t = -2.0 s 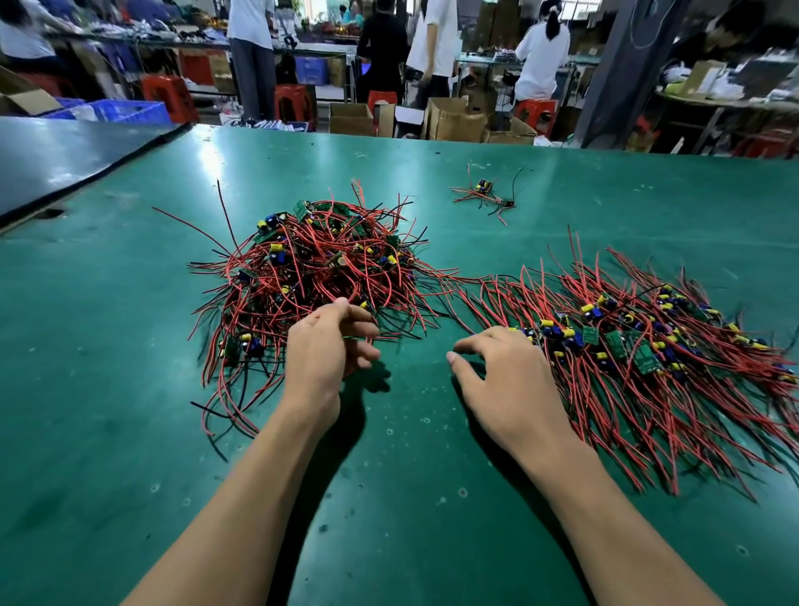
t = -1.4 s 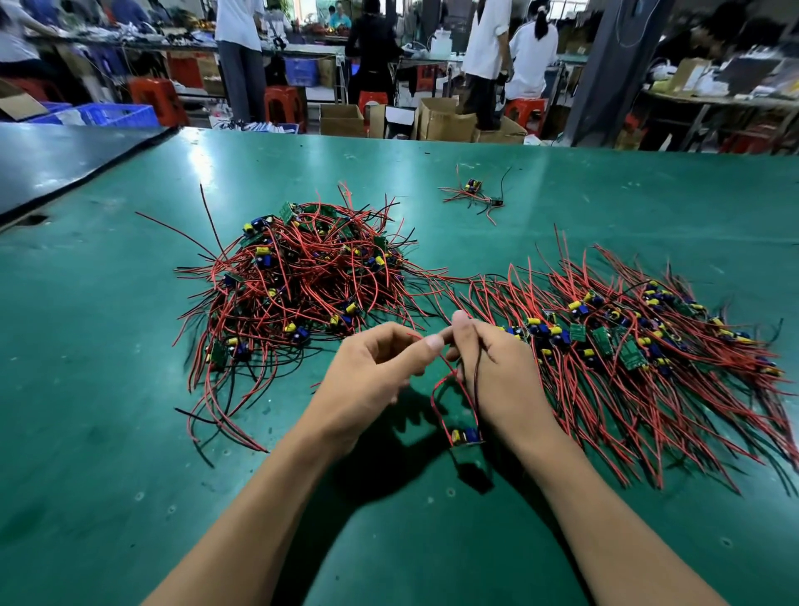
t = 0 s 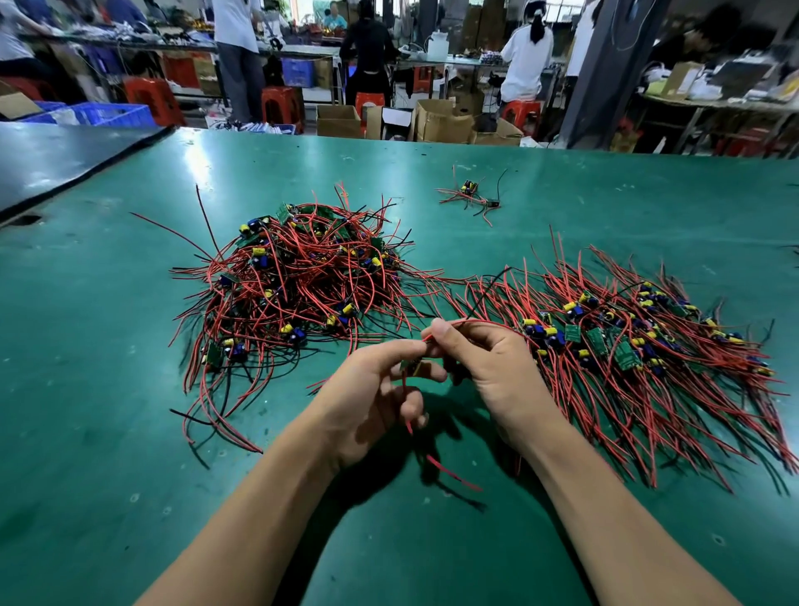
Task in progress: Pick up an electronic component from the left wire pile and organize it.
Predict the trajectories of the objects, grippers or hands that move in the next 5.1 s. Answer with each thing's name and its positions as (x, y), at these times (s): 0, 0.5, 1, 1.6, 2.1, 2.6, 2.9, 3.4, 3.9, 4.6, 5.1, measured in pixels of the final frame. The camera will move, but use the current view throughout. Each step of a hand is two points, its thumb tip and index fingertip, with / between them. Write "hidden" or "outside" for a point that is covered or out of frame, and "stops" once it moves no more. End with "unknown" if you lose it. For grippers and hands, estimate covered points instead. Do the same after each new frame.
small circuit board with red and black wires: (407, 369) (448, 391) (452, 376) (442, 389) (454, 406) (433, 399) (433, 399) (441, 409) (429, 403) (428, 420) (413, 355)
left hand: (431, 348)/(442, 358) (443, 387)/(464, 383) (447, 377)/(458, 366) (444, 367)/(449, 371) (464, 385)/(460, 386) (440, 366)/(453, 382) (443, 366)/(455, 383) (459, 381)/(464, 397) (443, 367)/(454, 384) (458, 395)/(461, 413) (402, 327)/(410, 336)
right hand: (433, 321)/(421, 334) (442, 319)/(441, 342) (467, 301)/(477, 325) (425, 342)/(405, 344) (466, 303)/(452, 326) (434, 324)/(414, 355) (448, 310)/(424, 344) (507, 293)/(479, 306) (436, 318)/(409, 356) (498, 300)/(499, 351) (444, 319)/(438, 342)

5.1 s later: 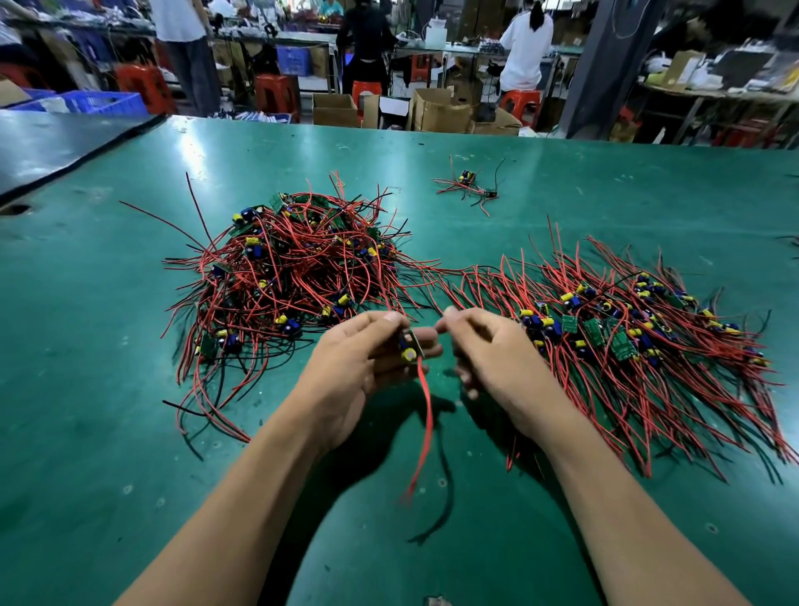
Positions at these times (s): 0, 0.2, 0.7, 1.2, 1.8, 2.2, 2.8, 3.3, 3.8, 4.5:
small circuit board with red and black wires: (408, 346) (382, 327) (416, 307) (418, 349) (434, 380) (424, 388) (441, 396) (416, 391) (435, 414) (421, 393)
left hand: (397, 317)/(406, 327) (369, 296)/(377, 309) (384, 304)/(396, 304) (421, 323)/(440, 340) (437, 367)/(445, 366) (431, 366)/(449, 361) (452, 380)/(464, 383) (434, 354)/(447, 368) (465, 384)/(471, 403) (438, 356)/(450, 372)
right hand: (440, 309)/(434, 333) (395, 363)/(416, 361) (442, 299)/(432, 334) (421, 329)/(442, 360) (421, 333)/(408, 337) (412, 338)/(397, 352) (481, 292)/(452, 325) (423, 320)/(399, 347) (475, 289)/(470, 320) (433, 308)/(413, 339)

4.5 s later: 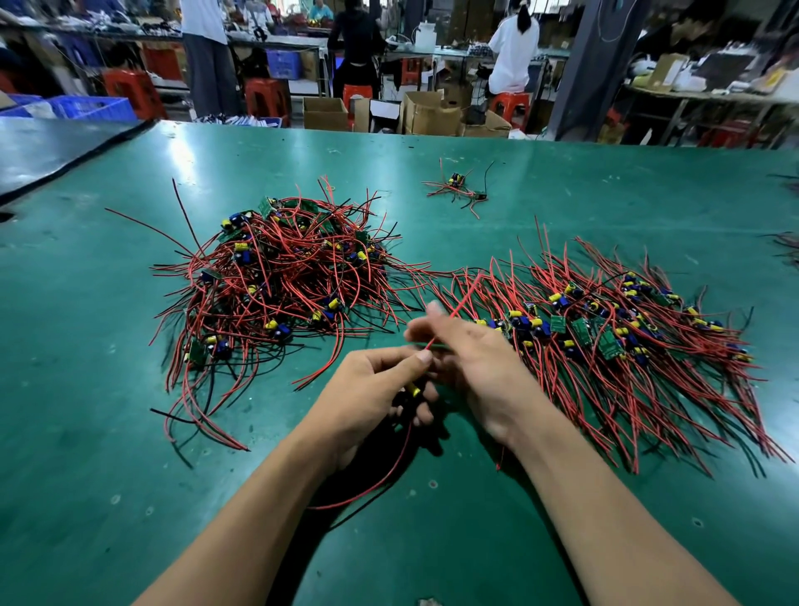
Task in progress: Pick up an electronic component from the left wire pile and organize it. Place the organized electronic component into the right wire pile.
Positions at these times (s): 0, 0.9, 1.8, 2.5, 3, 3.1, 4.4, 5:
small circuit board with red and black wires: (411, 395) (427, 409) (409, 343) hidden hidden hidden hidden hidden
small circuit board with red and black wires: (332, 305) (332, 305) (332, 305) (332, 305) (332, 305) (332, 305) (415, 367) (436, 321)
small circuit board with red and black wires: (320, 316) (320, 316) (320, 316) (320, 316) (320, 316) (320, 316) (414, 384) (399, 379)
left hand: (427, 358)/(439, 373) (448, 381)/(458, 398) (375, 305)/(403, 308) (340, 336)/(308, 308) (338, 336)/(318, 296) (339, 335)/(322, 295) (422, 413)/(413, 421) (391, 344)/(381, 350)
right hand: (421, 310)/(402, 341) (487, 289)/(491, 309) (403, 350)/(404, 329) (404, 353)/(405, 344) (438, 330)/(450, 355) (429, 333)/(435, 343) (417, 342)/(418, 333) (425, 324)/(430, 310)

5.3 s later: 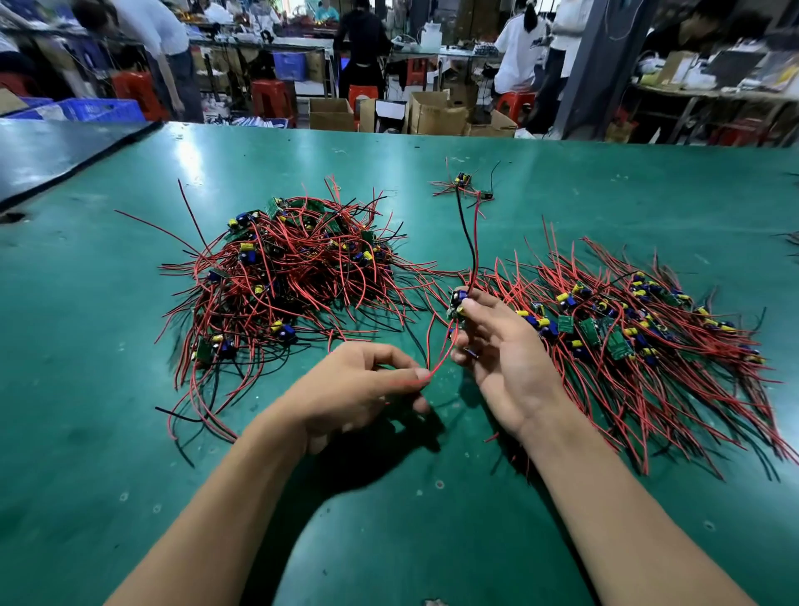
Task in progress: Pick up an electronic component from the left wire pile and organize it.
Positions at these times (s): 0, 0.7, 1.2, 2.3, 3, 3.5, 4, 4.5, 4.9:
small circuit board with red and black wires: (459, 304) (422, 352) (428, 349) (422, 383) (416, 399) (415, 393) (407, 401) stops
left hand: (428, 372)/(422, 382) (426, 339)/(427, 347) (427, 359)/(421, 357) (434, 357)/(450, 368) (441, 376)/(446, 395) (432, 366)/(441, 389) (439, 377)/(439, 400) (433, 374)/(443, 390) (437, 383)/(443, 400)
right hand: (457, 304)/(459, 297) (421, 332)/(420, 321) (430, 322)/(426, 321) (419, 327)/(403, 339) (444, 310)/(430, 327) (420, 325)/(406, 350) (479, 294)/(469, 322) (442, 306)/(425, 341) (487, 291)/(462, 322)

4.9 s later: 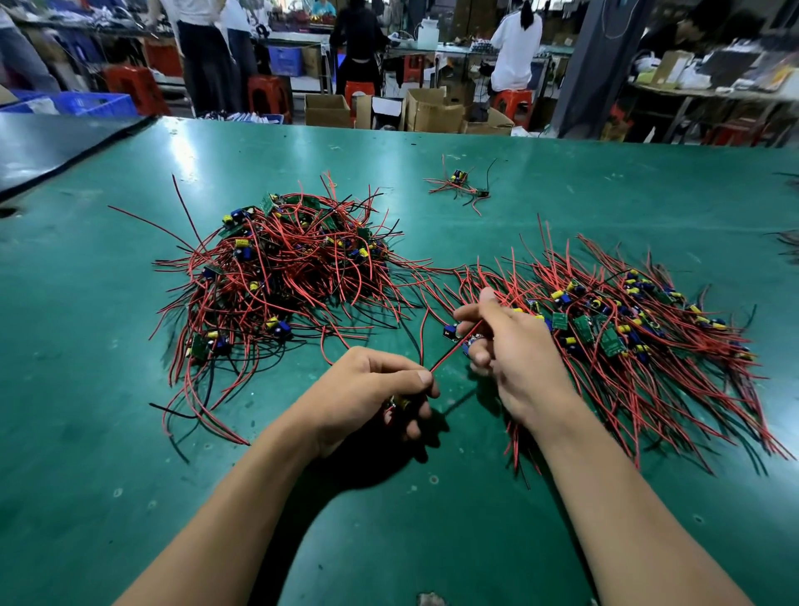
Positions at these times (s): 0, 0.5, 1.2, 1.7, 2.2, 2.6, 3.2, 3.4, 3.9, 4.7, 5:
small circuit board with red and black wires: (402, 404) (412, 394) (377, 312) (405, 378) (422, 402) (418, 406) (421, 409) (416, 407) (410, 399) (410, 397) (394, 359)
left hand: (432, 379)/(438, 396) (431, 358)/(435, 376) (376, 292)/(375, 303) (419, 329)/(434, 351) (438, 370)/(445, 379) (432, 371)/(438, 378) (448, 372)/(462, 383) (443, 370)/(459, 379) (444, 365)/(449, 373) (442, 365)/(449, 373) (370, 295)/(411, 316)
right hand: (482, 288)/(457, 319) (508, 268)/(451, 302) (417, 299)/(423, 327) (420, 321)/(438, 356) (415, 324)/(404, 343) (412, 336)/(409, 355) (468, 291)/(465, 324) (463, 292)/(460, 329) (424, 311)/(407, 331) (497, 265)/(447, 306) (464, 277)/(428, 311)

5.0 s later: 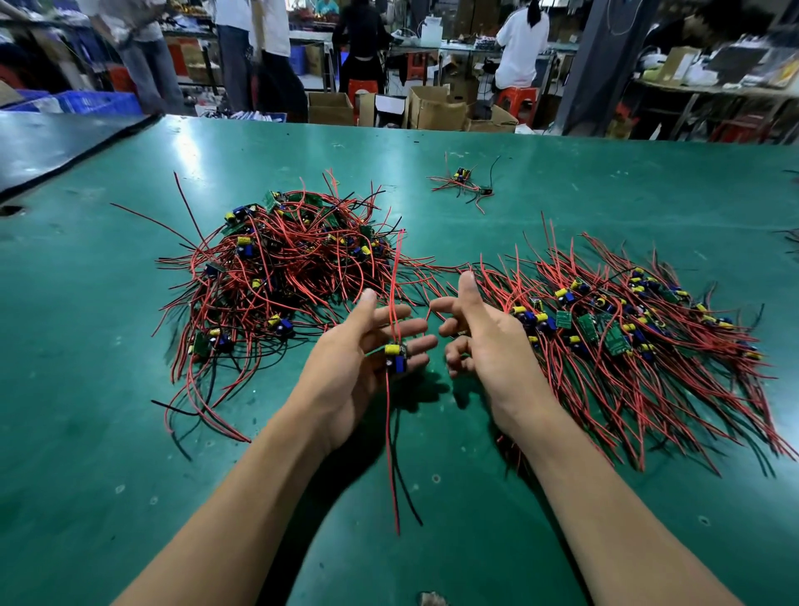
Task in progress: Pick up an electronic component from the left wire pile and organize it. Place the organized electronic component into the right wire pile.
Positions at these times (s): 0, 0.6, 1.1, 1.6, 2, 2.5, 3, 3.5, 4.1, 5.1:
small circuit board with red and black wires: (396, 356) (460, 323) hidden hidden hidden hidden hidden hidden hidden hidden
small circuit board with red and black wires: (402, 370) (402, 370) (398, 370) (432, 354) (445, 350) (430, 377) (414, 382) (419, 389) (410, 375) (413, 389)
left hand: (372, 291)/(412, 313) (386, 309)/(396, 307) (410, 372)/(402, 356) (440, 360)/(436, 335) (457, 367)/(457, 342) (448, 359)/(456, 363) (432, 354)/(447, 366) (430, 361)/(445, 373) (424, 347)/(438, 363) (430, 355)/(440, 377)
right hand: (467, 274)/(430, 308) (444, 317)/(449, 293) (421, 336)/(418, 333) (421, 311)/(412, 340) (445, 303)/(438, 313) (428, 318)/(443, 327) (414, 323)/(394, 339) (438, 306)/(414, 334) (414, 312)/(405, 337) (427, 314)/(418, 335)

